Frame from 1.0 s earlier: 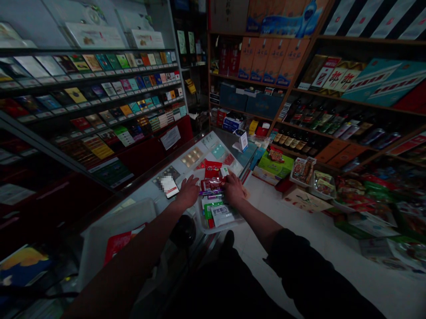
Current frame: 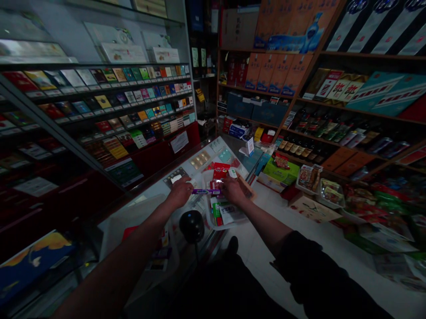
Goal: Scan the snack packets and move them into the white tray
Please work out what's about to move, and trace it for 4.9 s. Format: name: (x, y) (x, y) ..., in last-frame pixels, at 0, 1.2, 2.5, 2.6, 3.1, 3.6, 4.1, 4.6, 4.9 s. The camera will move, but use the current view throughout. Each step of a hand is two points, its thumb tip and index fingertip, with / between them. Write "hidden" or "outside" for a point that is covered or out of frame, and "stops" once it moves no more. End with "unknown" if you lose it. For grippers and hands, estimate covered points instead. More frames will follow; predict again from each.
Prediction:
long purple candy stick pack: (206, 191) (184, 201) (157, 223) (153, 228) (148, 257) (155, 260) stops
left hand: (191, 190)/(193, 191) (166, 201)/(168, 205) (135, 223)/(138, 225) (131, 227)/(134, 229) (129, 247)/(127, 248) (179, 221)/(179, 210) (226, 221)/(224, 218) (229, 221)/(230, 222) (227, 219)/(225, 218)
right hand: (223, 188)/(221, 188) (201, 195)/(199, 196) (172, 220)/(171, 215) (168, 225)/(168, 220) (162, 247)/(161, 242) (192, 239)/(190, 233) (251, 221)/(249, 216) (247, 221)/(247, 214) (248, 219)/(246, 213)

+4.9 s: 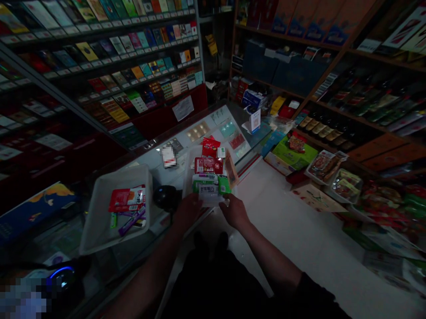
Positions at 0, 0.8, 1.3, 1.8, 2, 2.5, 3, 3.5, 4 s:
white snack packet: (210, 193) (212, 197) (211, 193) (194, 186) (184, 181) (169, 178) (165, 180) (163, 180) (146, 184)
left hand: (200, 200)/(200, 198) (198, 195)/(198, 197) (193, 188)/(193, 190) (174, 180)/(177, 180) (164, 178)/(165, 180) (148, 179)/(150, 180) (141, 181)/(143, 183) (140, 182)/(141, 184) (124, 188)/(127, 189)
right hand: (221, 204)/(223, 197) (225, 196)/(227, 198) (225, 193)/(226, 196) (204, 188)/(207, 191) (194, 182)/(197, 186) (179, 176)/(177, 177) (173, 177)/(172, 177) (171, 177)/(171, 177) (155, 181)/(156, 181)

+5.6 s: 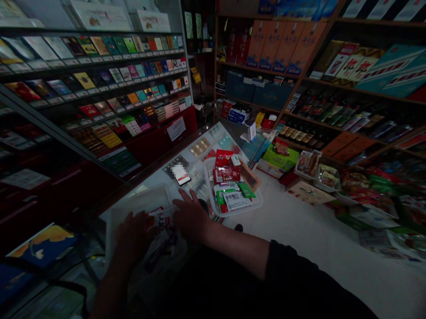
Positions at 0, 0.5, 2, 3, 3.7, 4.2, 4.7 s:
small purple and green gum pack: hidden hidden (225, 186) (199, 180) (187, 188) (188, 192) (189, 195)
right hand: (174, 223)/(176, 219) (214, 196)/(213, 189) unknown

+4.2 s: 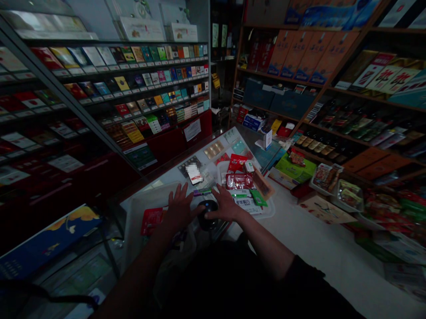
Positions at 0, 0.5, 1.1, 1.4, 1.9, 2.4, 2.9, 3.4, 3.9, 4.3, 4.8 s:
small purple and green gum pack: (202, 191) (203, 194) (198, 194) (191, 197) (174, 208) (171, 236) hidden hidden hidden hidden hidden
left hand: (201, 206)/(195, 194) (201, 209)/(195, 197) (197, 210)/(191, 197) (189, 214)/(183, 200) (172, 225)/(166, 213) (163, 233)/(158, 220) (190, 223)/(183, 206) (226, 214)/(222, 198) (253, 216)/(253, 202) (255, 214)/(255, 202) (264, 206)/(262, 200)

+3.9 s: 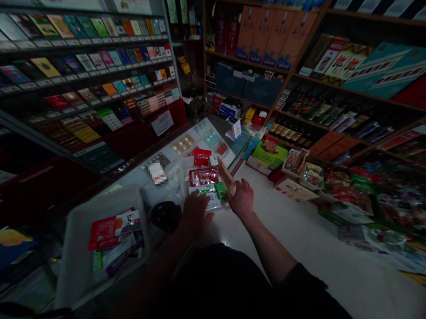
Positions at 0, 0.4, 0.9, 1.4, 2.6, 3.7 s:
tan flat snack packet: (226, 177) (225, 173) (225, 173) (233, 177) (192, 175) (163, 183)
left hand: (210, 214)/(210, 199) (214, 211)/(215, 198) (221, 202)/(221, 196) unknown
right hand: (229, 191)/(236, 182) (230, 179)/(233, 180) (232, 178)/(234, 180) (246, 181)/(242, 182) (200, 188)/(198, 187) (171, 192)/(173, 192)

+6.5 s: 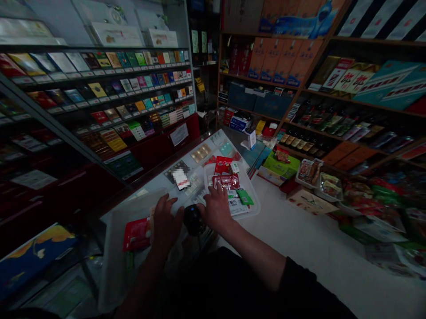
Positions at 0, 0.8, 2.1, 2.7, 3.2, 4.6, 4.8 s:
dark red foil snack packet: (226, 182) (228, 179) (223, 181) (201, 185) (191, 183) (180, 190) (172, 194)
right hand: (196, 205)/(202, 199) (238, 186)/(242, 184) (234, 180)/(233, 177) (211, 186)/(210, 189) (202, 185)/(200, 186) (192, 191)/(190, 192) (184, 194)/(183, 195)

